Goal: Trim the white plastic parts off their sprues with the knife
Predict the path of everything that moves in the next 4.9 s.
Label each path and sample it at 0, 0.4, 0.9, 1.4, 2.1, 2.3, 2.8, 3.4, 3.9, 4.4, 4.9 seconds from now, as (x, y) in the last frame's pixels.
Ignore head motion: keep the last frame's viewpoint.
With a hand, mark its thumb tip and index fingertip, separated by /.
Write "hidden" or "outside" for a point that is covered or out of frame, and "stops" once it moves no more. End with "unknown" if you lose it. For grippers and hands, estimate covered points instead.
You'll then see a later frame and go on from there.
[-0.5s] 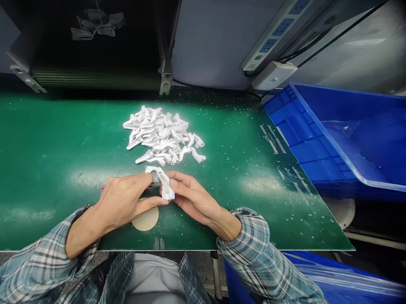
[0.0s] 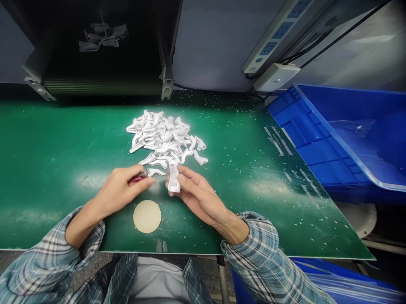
pink-handled craft knife: (137, 179) (146, 175) (149, 184) (150, 185) (149, 194) (149, 196) (152, 197) (158, 187) (157, 180) (138, 182) (152, 177)
white plastic part: (174, 178) (188, 174) (184, 179) (185, 181) (183, 189) (184, 189) (181, 188) (187, 178) (184, 178) (183, 183) (182, 184)
white plastic part: (156, 172) (159, 174) (169, 187) (169, 188) (167, 194) (168, 194) (166, 193) (173, 178) (171, 178) (161, 177) (164, 180)
left hand: (152, 179)/(140, 186) (152, 177)/(149, 175) (159, 187)/(144, 186) (159, 187)/(141, 191) (162, 196)/(148, 204) (163, 199)/(150, 206) (163, 199)/(147, 209) (157, 191)/(164, 184) (155, 185)/(157, 180) (154, 181)/(151, 177) (146, 178)/(147, 182)
right hand: (176, 176)/(170, 173) (173, 173)/(168, 171) (166, 182)/(164, 181) (165, 185)/(165, 182) (173, 192)/(158, 187) (173, 193)/(159, 187) (172, 191)/(158, 186) (178, 171)/(169, 175) (175, 171)/(167, 178) (169, 179)/(162, 171) (170, 180)/(159, 177)

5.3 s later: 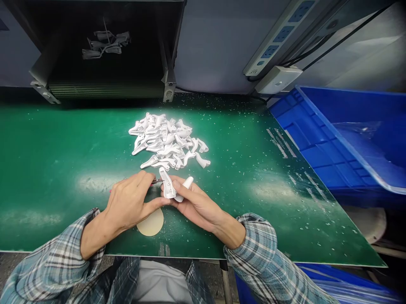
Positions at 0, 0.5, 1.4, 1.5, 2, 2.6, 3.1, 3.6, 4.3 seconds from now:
pink-handled craft knife: (154, 182) (151, 200) (151, 184) (150, 188) (156, 197) (156, 198) (150, 184) (151, 186) (157, 183)
white plastic part: (186, 186) (190, 185) (197, 180) (197, 188) (193, 197) (193, 198) (189, 188) (190, 189) (188, 197)
white plastic part: (167, 184) (167, 189) (186, 183) (188, 183) (185, 194) (184, 194) (180, 189) (181, 187) hidden
white plastic part: (150, 161) (150, 161) (178, 174) (177, 182) (171, 193) (171, 193) (168, 187) (171, 190) (174, 183)
left hand: (168, 198)/(153, 185) (165, 201)/(148, 208) (165, 193)/(160, 182) (165, 195)/(155, 188) (166, 200)/(154, 202) (164, 198)/(153, 206) (157, 188)/(154, 183) (161, 188)/(143, 192) (154, 186)/(158, 184)
right hand: (173, 181)/(163, 180) (174, 186)/(163, 183) (172, 180)/(170, 176) (172, 184)/(170, 178) (172, 192)/(167, 186) (171, 193)/(167, 187) (166, 190)/(163, 184) (165, 192)/(168, 189) (178, 176)/(165, 180)

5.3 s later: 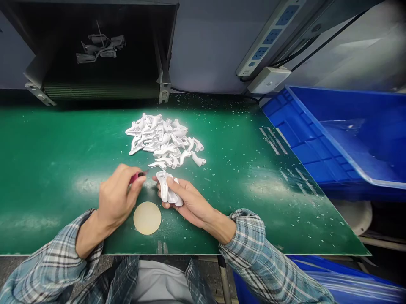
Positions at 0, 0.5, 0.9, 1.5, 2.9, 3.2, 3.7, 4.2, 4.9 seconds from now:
pink-handled craft knife: (136, 177) (139, 176) (148, 180) (150, 183) (150, 184) (152, 193) (154, 195) (142, 188) (150, 181)
white plastic part: (178, 199) (180, 188) (181, 188) (184, 188) (183, 188) (188, 190) (189, 190) (184, 191) (187, 185)
white plastic part: (163, 185) (158, 185) (161, 181) (162, 184) (174, 184) (181, 183) (181, 185) (176, 186) (179, 182)
white plastic part: hidden hidden hidden hidden (163, 183) (170, 191) (170, 191) (162, 182) (168, 184)
left hand: (146, 178)/(142, 176) (143, 177)/(150, 167) (158, 192)/(148, 183) (163, 197)/(144, 193) (158, 187)/(157, 181) (164, 196)/(154, 195) (165, 197)/(151, 204) (155, 186)/(153, 187) (159, 184)/(141, 187)
right hand: (167, 177)/(154, 180) (165, 184)/(154, 179) (168, 182)/(158, 180) (168, 187)/(157, 184) (159, 191)/(160, 184) (166, 186)/(163, 182) (166, 186)/(164, 182) (160, 192)/(161, 182) (163, 185)/(168, 185)

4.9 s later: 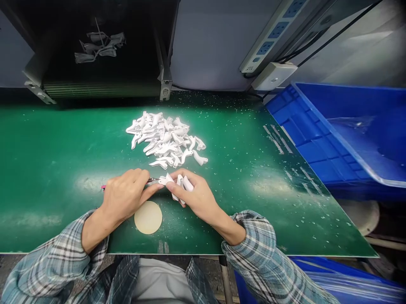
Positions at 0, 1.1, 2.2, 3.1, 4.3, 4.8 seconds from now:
pink-handled craft knife: (150, 181) (158, 183) (135, 180) (153, 178) (118, 142) (154, 188)
white plastic part: (169, 183) (172, 178) (160, 184) (166, 182) hidden hidden
white plastic part: hidden hidden hidden hidden (152, 144) (168, 183)
left hand: (159, 184)/(141, 186) (157, 186)/(162, 180) (151, 176)/(154, 176) (166, 195)/(152, 183) (148, 143)/(152, 140) (160, 186)/(161, 179)
right hand: (164, 185)/(169, 184) (177, 170)/(164, 176) (170, 182)/(156, 177) (170, 180)/(161, 178) (184, 163)/(180, 167) (167, 184)/(164, 177)

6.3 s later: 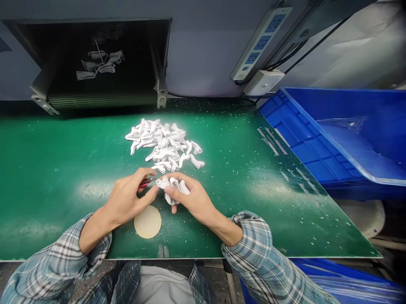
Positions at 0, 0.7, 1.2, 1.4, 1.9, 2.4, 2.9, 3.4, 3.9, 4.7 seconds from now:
pink-handled craft knife: (145, 183) (150, 185) (153, 178) (155, 185) (157, 185) (145, 189) (140, 181) (152, 181) (149, 195) hidden
white plastic part: (164, 186) (166, 188) (170, 183) (172, 181) (170, 182) (164, 179) (163, 182) (165, 183) (164, 190) hidden
left hand: (155, 186)/(153, 181) (159, 187)/(140, 191) (152, 182)/(155, 183) (157, 187)/(161, 185) (158, 189)/(157, 185) (156, 185)/(151, 182) (146, 179)/(149, 175) (165, 196)/(153, 182) (164, 201)/(147, 203) (152, 151)/(150, 152)
right hand: (164, 187)/(161, 182) (163, 189)/(167, 187) (173, 176)/(164, 182) (174, 175)/(165, 179) (172, 176)/(166, 185) (169, 181)/(160, 177) (168, 181)/(160, 180) (170, 182)/(162, 179) (168, 188)/(162, 185) (178, 168)/(175, 169)

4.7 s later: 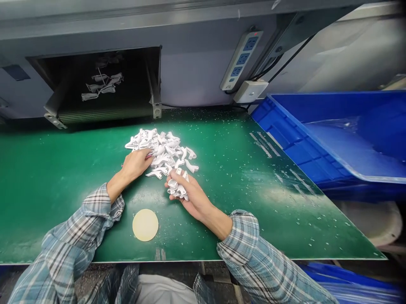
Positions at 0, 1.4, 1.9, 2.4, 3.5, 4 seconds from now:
white plastic part: (154, 157) hidden (157, 189) (160, 190) (157, 187) (162, 190)
right hand: (171, 173)/(170, 174) outside (161, 200)/(155, 181) (162, 189)/(155, 184) (159, 195)/(153, 182) (159, 191)/(160, 183)

